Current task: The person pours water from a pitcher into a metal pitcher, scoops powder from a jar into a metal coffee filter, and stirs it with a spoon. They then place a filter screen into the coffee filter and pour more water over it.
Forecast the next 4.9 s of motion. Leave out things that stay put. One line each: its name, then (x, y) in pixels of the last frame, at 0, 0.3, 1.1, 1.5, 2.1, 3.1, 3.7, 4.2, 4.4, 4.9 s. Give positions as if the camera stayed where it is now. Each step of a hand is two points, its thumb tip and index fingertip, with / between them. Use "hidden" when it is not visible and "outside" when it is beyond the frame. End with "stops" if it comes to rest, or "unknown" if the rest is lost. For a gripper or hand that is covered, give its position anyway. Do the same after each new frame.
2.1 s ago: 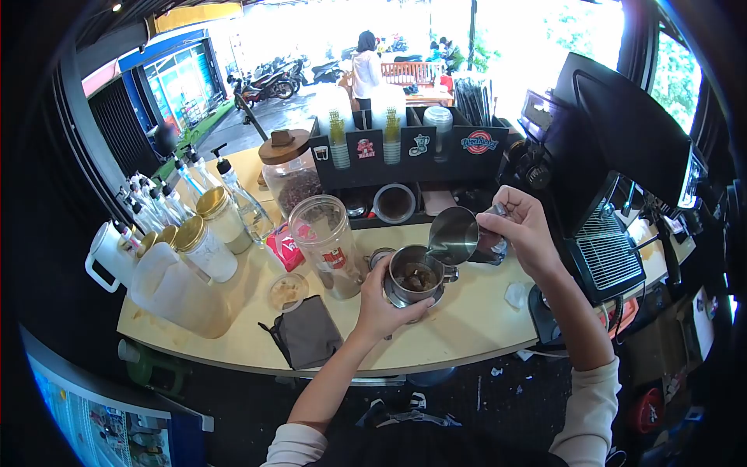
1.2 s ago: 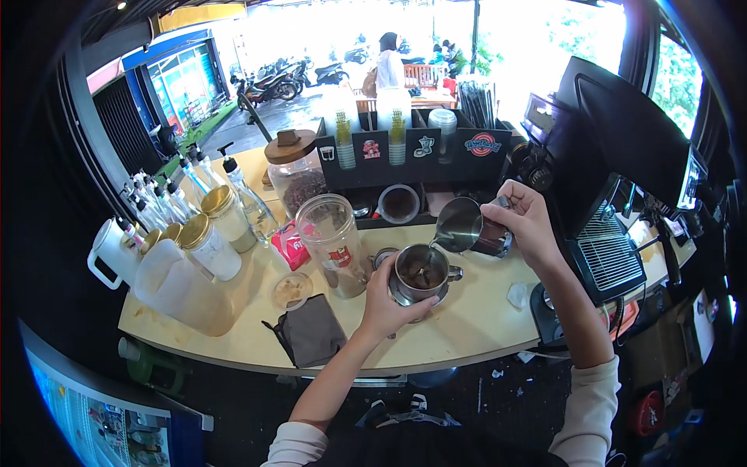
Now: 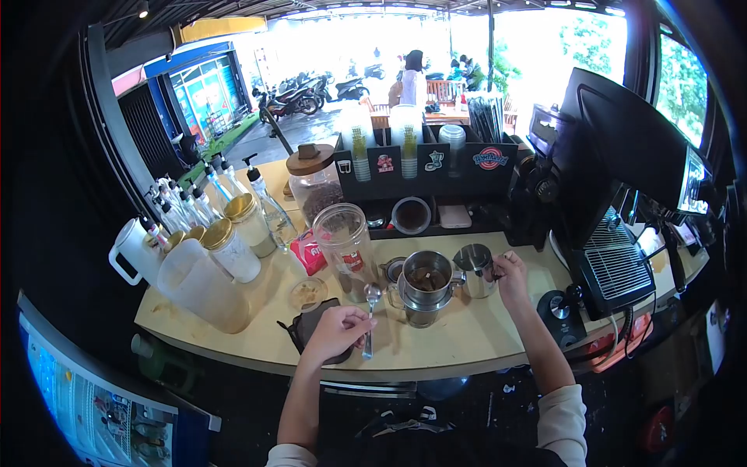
metal spoon: (370, 319) (374, 288) (462, 256) (440, 266) (444, 262) (439, 267) (436, 277) (441, 268) (444, 261) (443, 259)
left hand: (374, 322)/(370, 325) (375, 290)/(373, 292) (426, 263)/(427, 269) (438, 305)/(412, 258) stops
right hand: (495, 255)/(504, 264) (496, 263)/(503, 269) (465, 280)/(458, 267) (452, 267)/(447, 261) (450, 267)/(446, 258) (444, 271)/(442, 260) (440, 284)/(437, 274) (443, 267)/(443, 263) (445, 261)/(444, 259) (446, 259)/(445, 256)

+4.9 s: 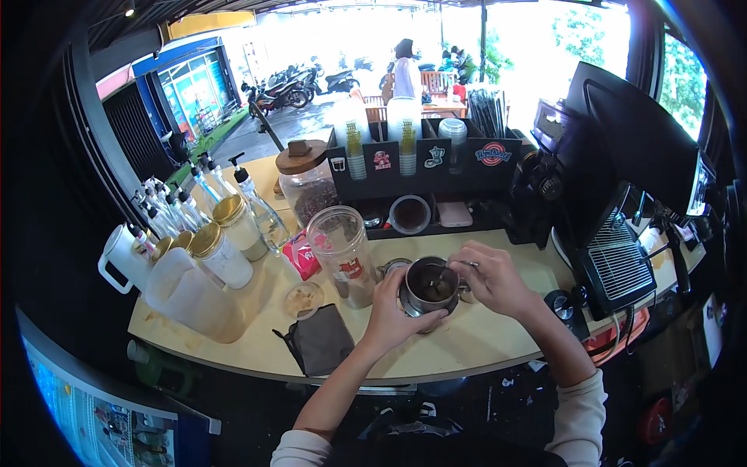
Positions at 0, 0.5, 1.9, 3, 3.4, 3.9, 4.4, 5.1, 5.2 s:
left hand: (443, 314)/(416, 270) (443, 314)/(416, 271) (444, 312)/(420, 271) (435, 320)/(424, 262) (440, 312)/(422, 258) (459, 329)/(408, 250) (418, 311)/(398, 248) (432, 320)/(420, 254) (431, 320)/(420, 254)

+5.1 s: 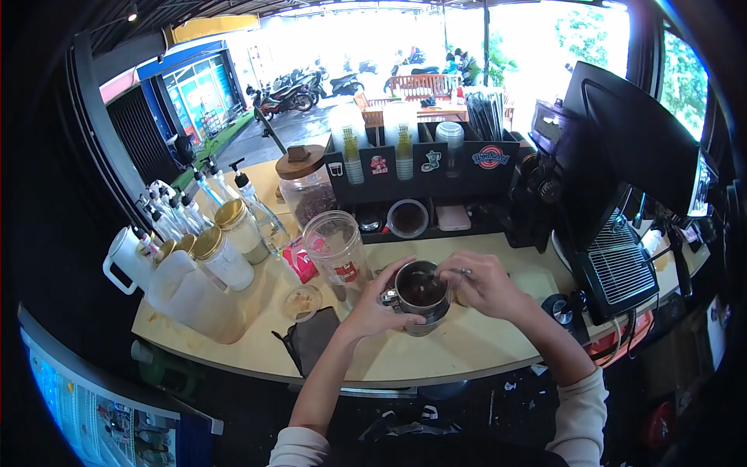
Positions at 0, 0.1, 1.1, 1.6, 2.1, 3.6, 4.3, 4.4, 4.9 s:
left hand: (424, 324)/(414, 258) (424, 324)/(414, 259) (422, 324)/(414, 266) (419, 320)/(418, 259) (430, 316)/(417, 258) (433, 314)/(415, 258) (426, 307)/(418, 255) stops
right hand: (448, 274)/(443, 274) (448, 274)/(444, 274) (448, 281)/(441, 275) (446, 275)/(441, 273) (445, 276)/(441, 272) (447, 285)/(441, 280) (459, 266)/(451, 263) (460, 272)/(450, 274) (471, 261)/(460, 269)

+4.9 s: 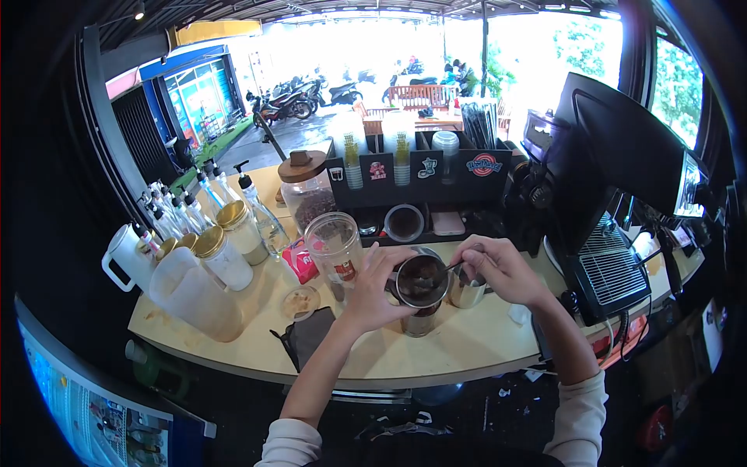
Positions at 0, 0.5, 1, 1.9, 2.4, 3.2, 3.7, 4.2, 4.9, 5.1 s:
small steel pitcher: (466, 288) (466, 288) (466, 288) (466, 288) (466, 288) (476, 285) (463, 250) (412, 247) (410, 252) (404, 250)
metal spoon: (453, 267) (442, 268) (441, 264) (437, 274) (410, 257) (388, 256) stops
left hand: (419, 304)/(413, 255) (420, 303)/(414, 252) (425, 300)/(410, 252) (429, 295)/(406, 243) (418, 263)/(417, 256) (381, 249)/(380, 243) (378, 241)/(379, 233) (379, 243)/(378, 235) (382, 242)/(383, 234) (384, 242)/(385, 234)
right hand: (463, 257)/(453, 265) (453, 255)/(446, 264) (455, 246)/(445, 257) (443, 263)/(441, 263) (490, 257)/(491, 248) (497, 271)/(499, 282) (503, 233)/(508, 242) (481, 225)/(496, 231) (475, 226)/(492, 229) (474, 225)/(492, 228)

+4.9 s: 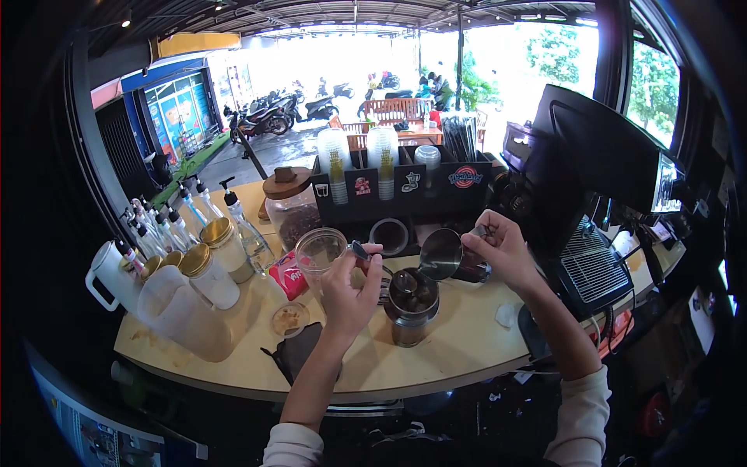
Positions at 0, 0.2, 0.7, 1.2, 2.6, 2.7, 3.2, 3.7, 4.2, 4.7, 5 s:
small steel pitcher: (452, 257) (452, 256) (452, 256) (452, 255) (457, 251) (454, 250) (448, 247) (460, 245) (466, 254) stops
left hand: (375, 255)/(376, 247) (378, 256)/(378, 247) (377, 257)/(377, 247) (367, 257)/(367, 248) (362, 264)/(362, 255) (362, 264)/(361, 255) (364, 266)/(363, 256) (361, 267)/(361, 258) (365, 266)/(365, 257) (374, 270)/(374, 262) (374, 270)/(374, 262)
right hand: (463, 236)/(480, 238) (463, 235)/(480, 237) (463, 235)/(480, 238) (463, 234)/(479, 236) (468, 226)/(486, 230) (466, 226)/(484, 229) (459, 225)/(478, 228) (472, 223)/(489, 228) (480, 232)/(497, 236) (475, 235)/(494, 240) (482, 233)/(496, 240)

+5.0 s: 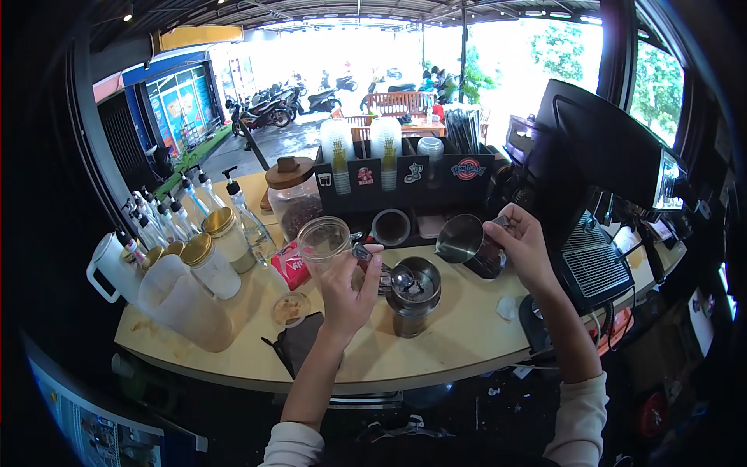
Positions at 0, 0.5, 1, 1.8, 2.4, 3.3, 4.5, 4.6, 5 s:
small steel pitcher: (469, 244) (472, 285) (456, 288) (461, 294) stops
metal spoon: (384, 266) (384, 268) (390, 271) (454, 267) (434, 288) (444, 286) (439, 272) (444, 264) (449, 261)
left hand: (376, 258)/(377, 250) (381, 263)/(384, 257) (393, 266)/(395, 263) (425, 293)/(405, 248) (428, 306)/(409, 256) (419, 301)/(410, 248) stops
right hand: (485, 223)/(498, 230) (488, 269)/(497, 276) (476, 278)/(481, 283) (455, 276)/(453, 261) (447, 303)/(440, 291) (447, 298)/(445, 285) (442, 277)/(436, 274) (446, 268)/(442, 265) (453, 260)/(446, 263)

